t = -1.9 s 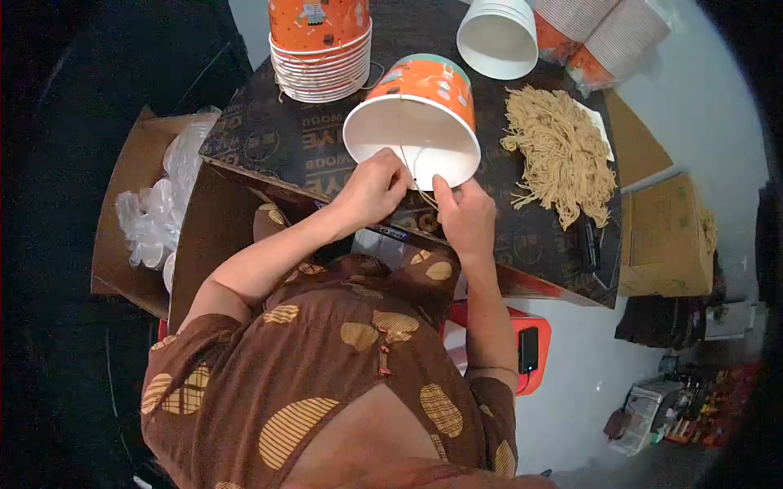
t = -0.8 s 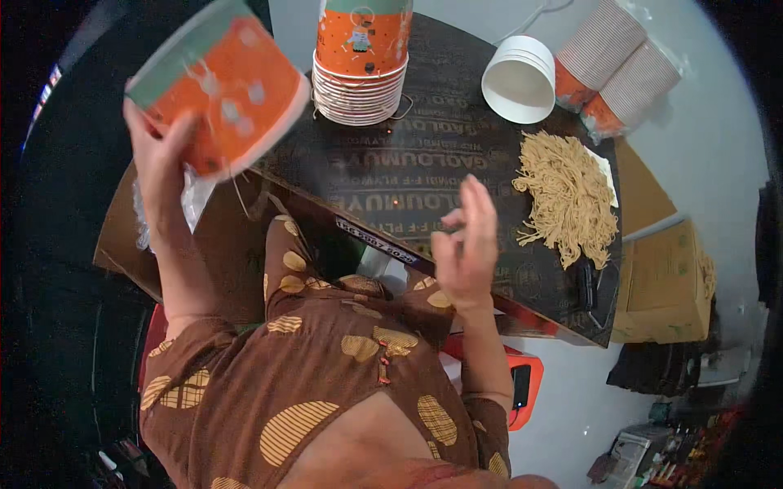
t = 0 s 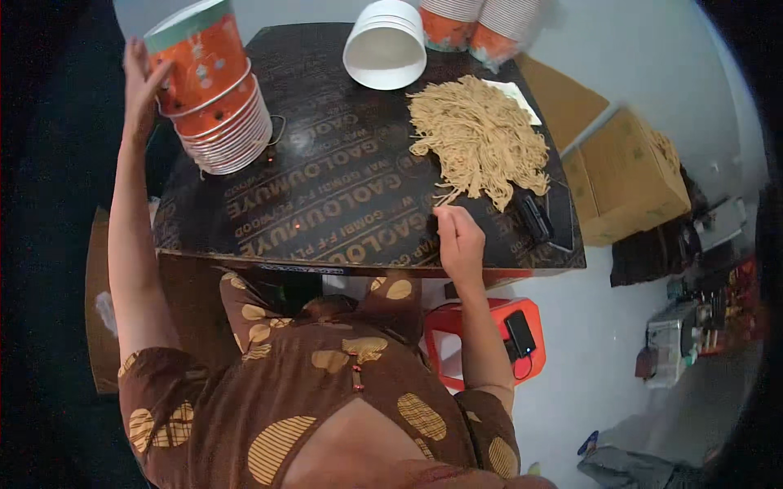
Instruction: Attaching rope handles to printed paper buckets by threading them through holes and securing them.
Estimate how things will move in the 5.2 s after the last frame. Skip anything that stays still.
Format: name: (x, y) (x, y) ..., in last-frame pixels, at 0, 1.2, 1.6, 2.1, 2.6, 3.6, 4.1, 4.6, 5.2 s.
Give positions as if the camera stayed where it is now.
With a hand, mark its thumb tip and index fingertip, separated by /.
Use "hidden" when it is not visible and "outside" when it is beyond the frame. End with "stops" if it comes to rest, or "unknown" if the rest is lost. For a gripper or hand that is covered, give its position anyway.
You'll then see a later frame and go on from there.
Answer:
orange printed paper bucket: (199, 59) (206, 91) stops
orange printed paper bucket: (384, 56) (385, 55) (380, 57) (372, 60) (361, 77) (326, 150) (319, 155) stops
tan rope handle: hidden hidden hidden hidden hidden hidden (374, 206) (382, 185) (379, 180)
left hand: (167, 56)/(136, 37) (362, 37)/(363, 29) (356, 29)/(357, 21) (348, 38)/(356, 26) (311, 52)/(325, 37) (267, 120)/(272, 113) (330, 198)/(327, 180) (313, 174)/(304, 168) (323, 157)/(336, 143)
right hand: (444, 215)/(441, 213) (439, 221)/(436, 221) (439, 221)/(435, 220) (438, 222)/(435, 221) (463, 215)/(455, 212) (450, 187)/(453, 185) (391, 219)/(396, 220) (398, 198)/(398, 201) (388, 188)/(390, 189)

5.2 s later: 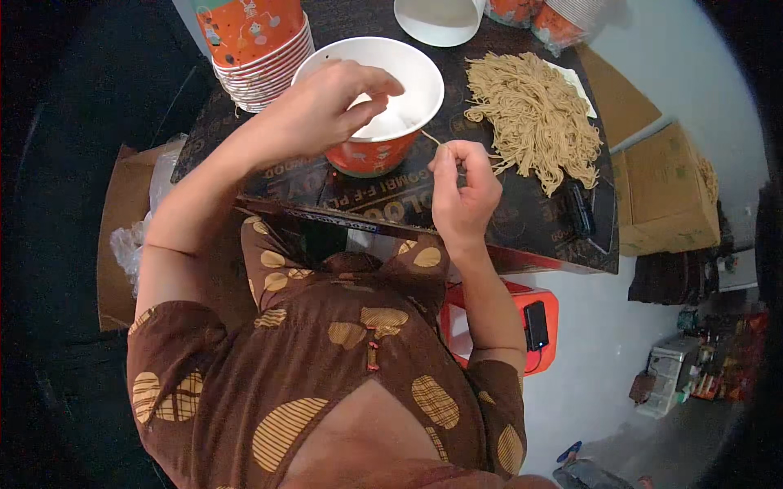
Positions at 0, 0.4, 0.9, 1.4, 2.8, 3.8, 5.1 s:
orange printed paper bucket: (371, 103) (370, 102) (370, 104) (374, 110) (390, 113) (386, 112) (383, 112)
tan rope handle: (433, 139) (427, 136) (410, 134) (406, 165) (395, 214) (399, 201) (395, 208)
left hand: (376, 105)/(392, 92) (398, 124)/(403, 117) (389, 132)/(386, 131) (397, 171)/(391, 174) (419, 174)/(412, 171) (415, 167)/(415, 170) (410, 171)/(406, 164)
right hand: (441, 150)/(443, 150) (427, 145)/(432, 144) (422, 134)/(426, 124) (415, 168)/(418, 165) (383, 262)/(383, 248) (423, 182)/(426, 182) (429, 174)/(425, 158)

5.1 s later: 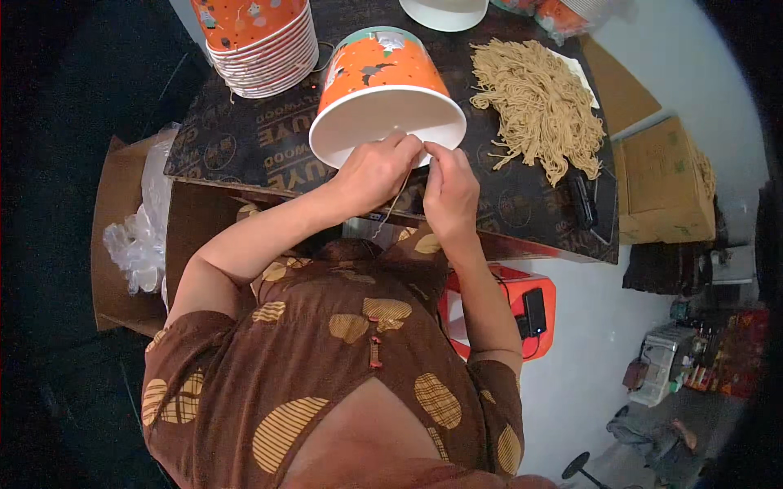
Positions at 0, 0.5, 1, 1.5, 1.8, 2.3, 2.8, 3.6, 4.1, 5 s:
tan rope handle: (399, 196) (402, 190) (401, 187) (400, 187) (401, 190) (397, 192) (401, 186) (408, 189) (407, 194) (431, 203)
left hand: (414, 158)/(411, 151) (413, 162)/(416, 155) (411, 160)/(412, 155) (410, 160)/(411, 154) (408, 163)/(410, 159) (402, 160)/(400, 160) (406, 160)/(397, 168) (411, 159)/(405, 164) stops
right hand: (434, 161)/(429, 145) (427, 163)/(424, 154) (432, 166)/(424, 141) (424, 164)/(423, 156) (426, 166)/(429, 166) (427, 180)/(432, 178) (427, 182)/(429, 171) (427, 170)/(438, 160) (426, 168)/(433, 165) (442, 174)/(437, 163)

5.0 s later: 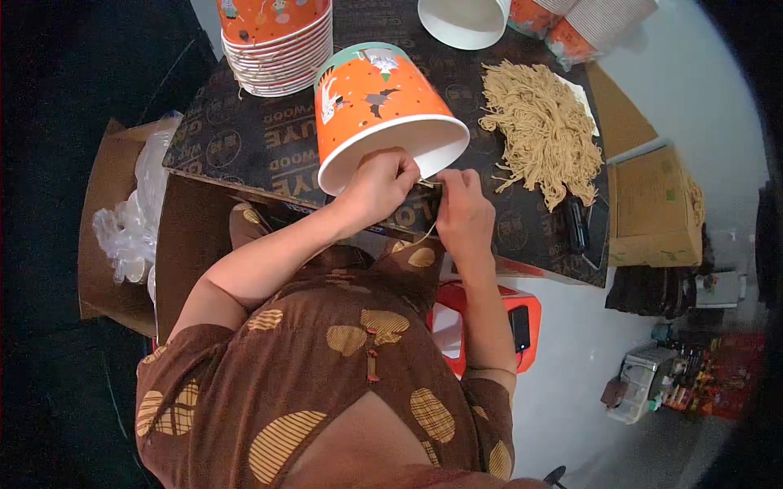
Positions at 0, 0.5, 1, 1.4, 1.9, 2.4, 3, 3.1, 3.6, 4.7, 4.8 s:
tan rope handle: (432, 220) (419, 190) (417, 183) (418, 178) (413, 177) stops
left hand: (413, 172)/(410, 178) (413, 171)/(408, 181) (414, 163)/(409, 173) (414, 162)/(409, 172) (411, 161)/(409, 166) (403, 168)/(402, 162) (402, 173)/(398, 175) stops
right hand: (445, 192)/(441, 181) (424, 187)/(430, 184) (424, 186)/(429, 176) (423, 179)/(430, 174) (422, 175)/(427, 172) (422, 174)/(425, 173) (418, 173)/(424, 169) (418, 173)/(423, 169) (414, 176)/(419, 172) stops

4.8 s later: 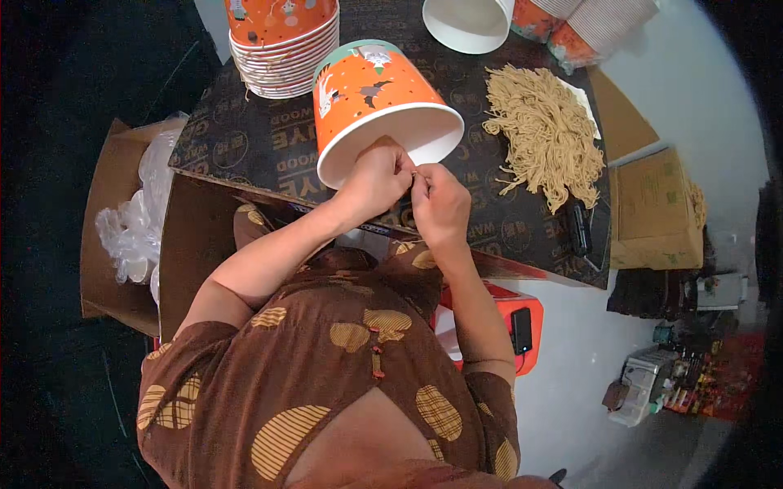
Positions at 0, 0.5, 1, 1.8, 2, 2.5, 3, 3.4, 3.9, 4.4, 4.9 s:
orange printed paper bucket: (383, 110) (384, 108) (387, 107) (380, 105) (381, 104) (379, 110) (391, 103) (402, 101) (429, 110) (397, 110) (380, 86)
tan rope handle: (414, 175) (407, 178) (411, 175) (413, 175) (413, 174) (415, 181) (421, 169) (416, 173) (444, 225) (462, 165) (377, 186)
left hand: (406, 172)/(403, 180) (399, 169)/(400, 171) (403, 177)/(403, 172) (389, 168)/(385, 171) (388, 164)/(383, 166) (405, 177)/(396, 183) (347, 167)/(319, 139) (357, 137)/(352, 137) (384, 194)/(364, 204) (333, 113)/(325, 111) (362, 134)/(382, 132)
right hand: (419, 175)/(420, 171) (415, 175)/(415, 174) (414, 174)/(414, 174) (430, 173)/(435, 178) (429, 176)/(436, 177) (428, 177)/(436, 174) (433, 174)/(433, 169) (429, 177)/(430, 178) (470, 157)/(477, 159) (459, 173)/(469, 162) (448, 251)/(446, 235)

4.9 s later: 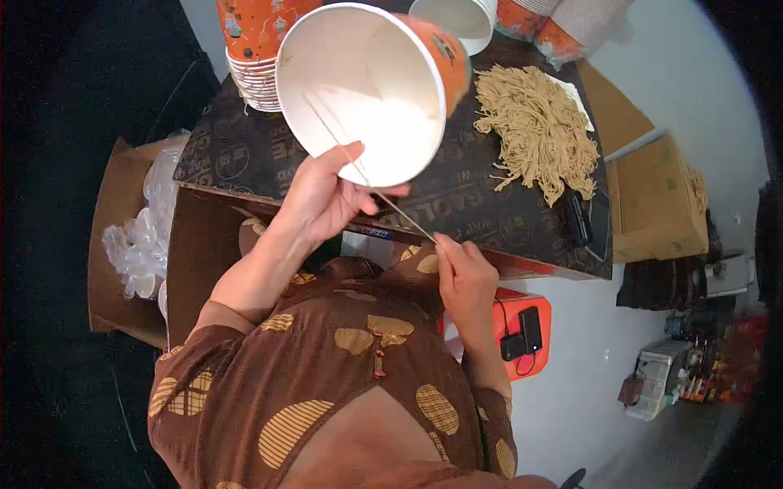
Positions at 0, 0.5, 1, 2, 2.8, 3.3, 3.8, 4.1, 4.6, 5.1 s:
orange printed paper bucket: (369, 93) (376, 127) (367, 114) (393, 115) (393, 120) (386, 121) (403, 116) (378, 117) stops
tan rope handle: (373, 189) (380, 224) (386, 220) (380, 226) (381, 232) (381, 220) (378, 212) (406, 187) stops
left hand: (355, 139)/(374, 138) (355, 167)/(369, 168) (355, 155)/(368, 162) (367, 165)/(383, 176) (367, 168)/(384, 181) (364, 162)/(376, 171) (377, 193)/(386, 208) (414, 212)/(410, 189) (396, 153)/(387, 160) (409, 156)/(399, 159)
right hand: (447, 250)/(444, 234) (511, 214)/(505, 195) (491, 200)/(490, 180) (435, 205)/(436, 220) (434, 207)/(434, 221) (434, 174)/(440, 196) (438, 163)/(440, 187) (423, 168)/(424, 185) (418, 168)/(419, 181) (418, 167)/(418, 181)

